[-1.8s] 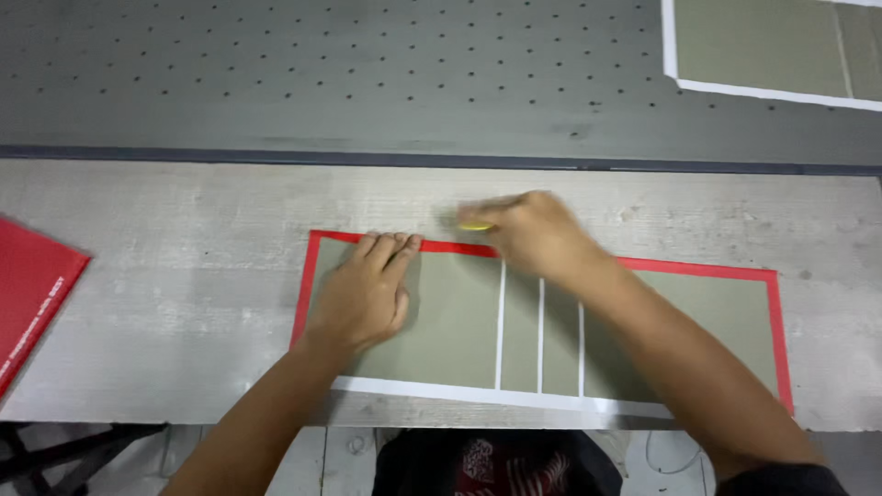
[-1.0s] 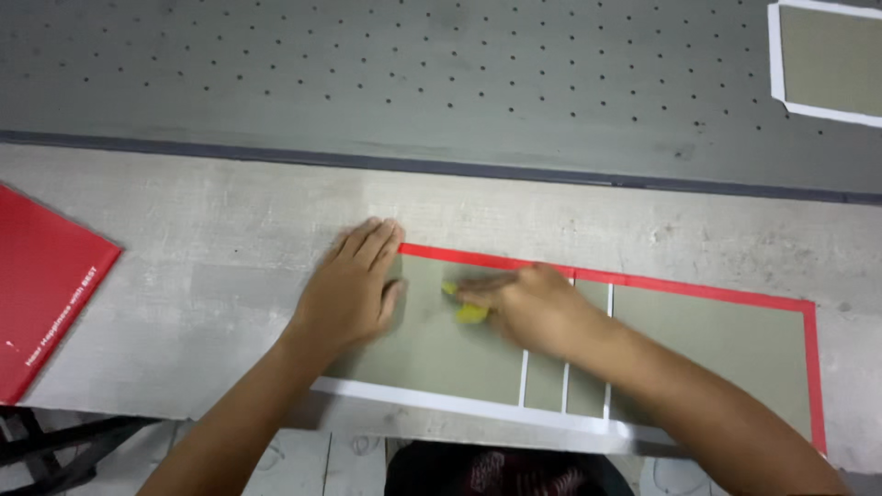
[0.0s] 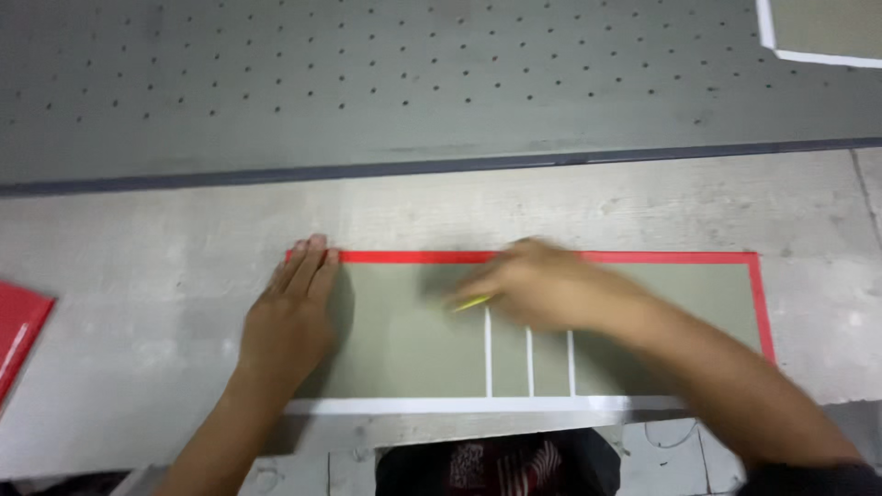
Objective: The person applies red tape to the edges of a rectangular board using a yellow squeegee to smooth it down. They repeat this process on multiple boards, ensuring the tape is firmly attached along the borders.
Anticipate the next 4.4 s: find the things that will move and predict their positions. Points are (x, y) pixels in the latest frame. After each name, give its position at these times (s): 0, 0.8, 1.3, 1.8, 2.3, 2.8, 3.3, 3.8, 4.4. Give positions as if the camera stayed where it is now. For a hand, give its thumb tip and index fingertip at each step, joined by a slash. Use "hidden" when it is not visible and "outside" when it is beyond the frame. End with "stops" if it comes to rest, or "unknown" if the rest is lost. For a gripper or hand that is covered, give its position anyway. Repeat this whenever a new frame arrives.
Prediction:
yellow squeegee: (471, 302) (792, 267) outside (694, 376) (397, 261) (319, 267) (314, 264) (434, 219) (759, 238)
gray board with red cover: (529, 333) (536, 342) (693, 287) (590, 265) (558, 330) (555, 319) (554, 317) (544, 353) (508, 344)
left hand: (314, 294)/(331, 255) (638, 328)/(627, 255) (799, 201)/(784, 180) (506, 361)/(509, 366) (404, 345)/(333, 318) (401, 341)/(347, 318) (397, 340)/(344, 318) (359, 358)/(326, 327) (576, 321)/(572, 258)
right hand: (506, 296)/(456, 305) (782, 255)/(785, 287) (772, 493)/(744, 468) (716, 405)/(677, 340) (388, 287)/(379, 271) (307, 295)/(329, 256) (301, 289)/(318, 240) (428, 253)/(438, 187) (741, 255)/(759, 238)

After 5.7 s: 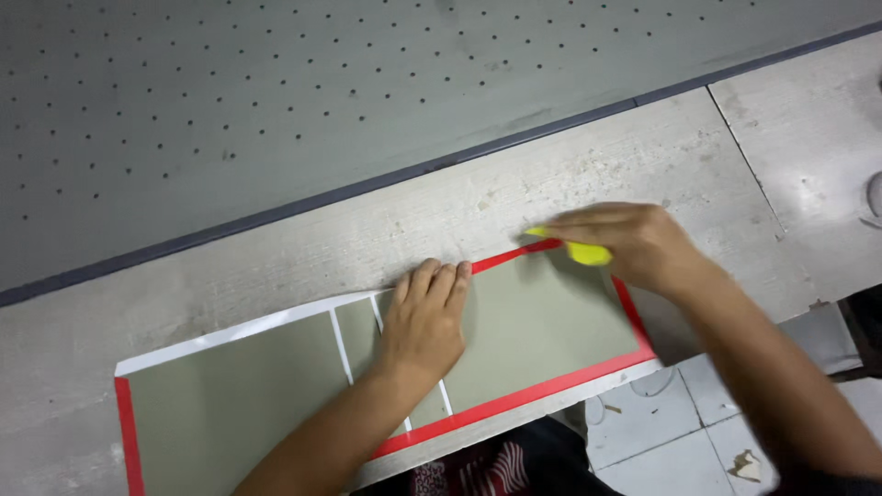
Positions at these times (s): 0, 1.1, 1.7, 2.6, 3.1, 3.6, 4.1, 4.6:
yellow squeegee: (579, 248) (522, 319) (419, 303) (360, 327) (310, 324) (275, 342) (228, 410) (110, 409)
gray board with red cover: (389, 364) (391, 367) (394, 371) (391, 370) (390, 370) (388, 369) (386, 372) (374, 378)
left hand: (453, 301)/(468, 269) (395, 338)/(366, 286) (353, 337)/(369, 301) (273, 373)/(286, 325) (265, 369)/(283, 329) (203, 404)/(209, 349) (169, 415)/(154, 392) (138, 424)/(78, 433)
right hand: (588, 234)/(545, 237) (527, 323)/(493, 321) (432, 314)/(400, 312) (388, 328)/(353, 324) (325, 326)/(310, 328) (297, 335)/(260, 338) (260, 396)/(226, 405) (148, 391)/(147, 398)

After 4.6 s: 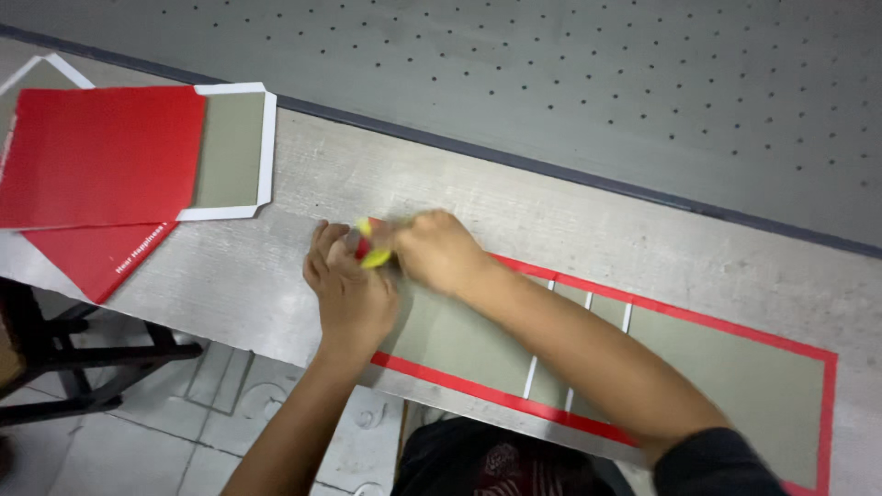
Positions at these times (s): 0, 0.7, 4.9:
yellow squeegee: (373, 245) (628, 354) (692, 208)
gray board with red cover: (579, 357) (687, 355) (639, 4)
left hand: (376, 268)/(356, 248) (450, 285)/(448, 241) unknown
right hand: (404, 250)/(396, 254) (655, 373)/(608, 351) (673, 198)/(667, 188)

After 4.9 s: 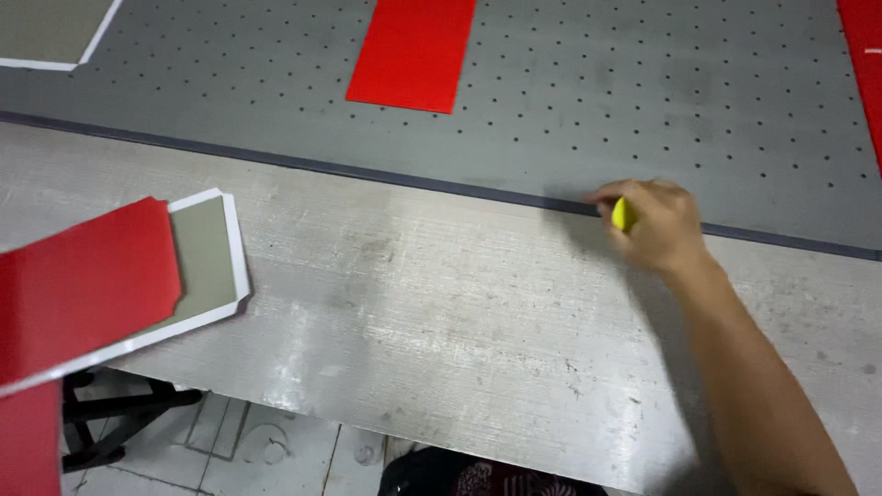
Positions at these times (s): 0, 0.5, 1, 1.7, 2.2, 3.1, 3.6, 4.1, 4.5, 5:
yellow squeegee: (622, 214) (620, 230) (635, 213) (864, 366) (864, 396) outside outside outside (731, 436) (863, 389)
gray board with red cover: hidden hidden (113, 205) (641, 324) (671, 358) (603, 336) (551, 354) (577, 349) stops
right hand: (604, 206)/(595, 197) (600, 216)/(590, 211) (602, 217)/(595, 204) (796, 360)/(809, 326) (814, 388)/(825, 361) outside outside outside (753, 480)/(764, 453) (843, 408)/(848, 394)

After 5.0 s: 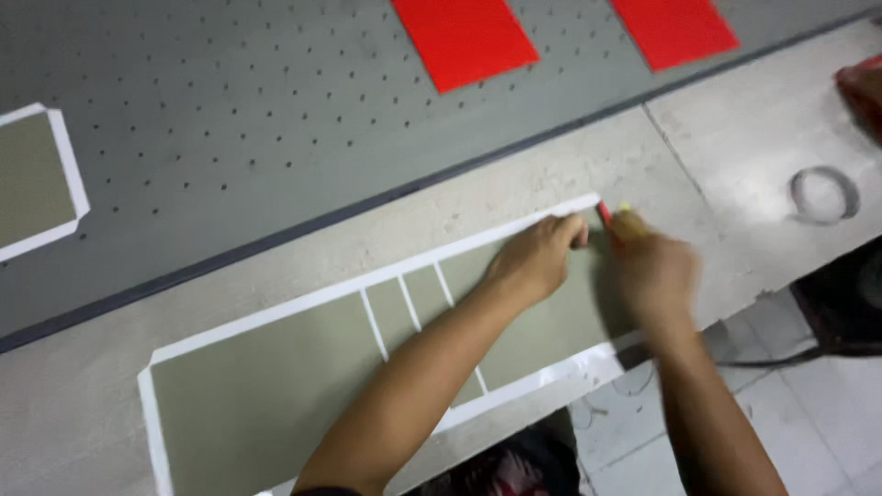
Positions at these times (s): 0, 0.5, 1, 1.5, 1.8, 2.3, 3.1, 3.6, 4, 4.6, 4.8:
yellow squeegee: (627, 223) (638, 235) (674, 266) (572, 283) (621, 288) (616, 289) (656, 281) (637, 286) (629, 299) (690, 340) (760, 382)
gray board with red cover: (413, 335) (421, 336) (426, 348) stops
gray board with red cover: (36, 180) (36, 180) (36, 180) (36, 180) outside (24, 190) (9, 182) (101, 153) (142, 128) (644, 117) (696, 152)
left hand: (557, 246)/(580, 242) (545, 256)/(577, 233) (550, 266)/(576, 258) (498, 224)/(519, 215) (238, 130)/(192, 125) (286, 127)/(223, 116) outside (216, 197)/(243, 156) (223, 145)/(220, 130) (731, 179)/(730, 147) (779, 226)/(780, 203)
right hand: (623, 246)/(622, 232) (623, 257)/(622, 241) (633, 286)/(638, 290) (574, 286)/(561, 268) (614, 278)/(606, 266) (612, 270)/(603, 269) (659, 276)/(638, 260) (633, 281)/(627, 269) (617, 293)/(607, 280) (705, 356)/(681, 335) (775, 404)/(773, 392)

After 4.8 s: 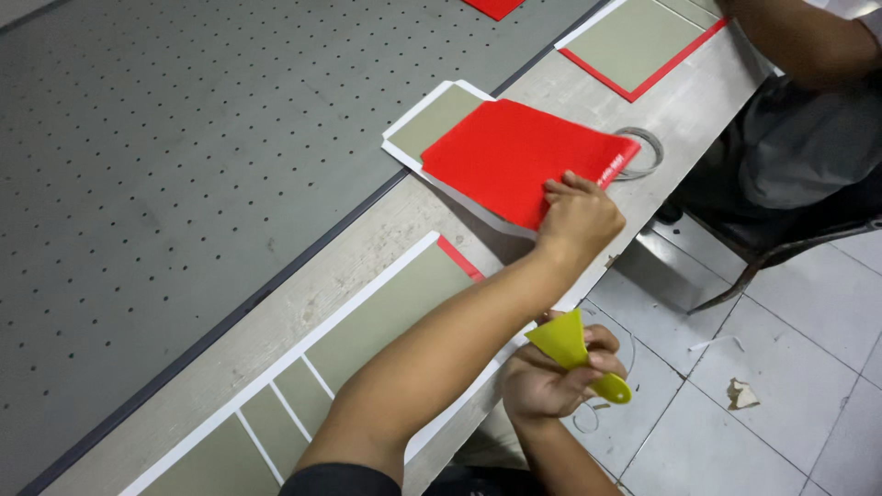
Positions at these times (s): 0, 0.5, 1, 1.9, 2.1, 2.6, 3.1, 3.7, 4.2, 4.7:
yellow squeegee: (577, 354) (641, 383) (545, 337) outside (356, 452) (491, 296) (533, 348) (513, 337) (533, 325) (466, 301)
gray board with red cover: (306, 427) (306, 427) (311, 434) (183, 333) (170, 407) outside outside outside outside outside
gray board with red cover: (507, 160) (544, 174) stops
left hand: (586, 198)/(581, 179) (620, 296)/(629, 253) (472, 319)/(488, 274) outside outside outside/(260, 454) (431, 443)/(417, 391) (461, 400)/(412, 363) (425, 413)/(428, 416) (426, 380)/(433, 358)
right hand: (593, 370)/(592, 358) (628, 379)/(658, 387) (528, 336)/(525, 341) outside/(305, 484) (380, 454)/(358, 436) (481, 304)/(467, 300) (526, 343)/(517, 335) (505, 334)/(500, 332) (520, 322)/(524, 325) (448, 302)/(474, 322)

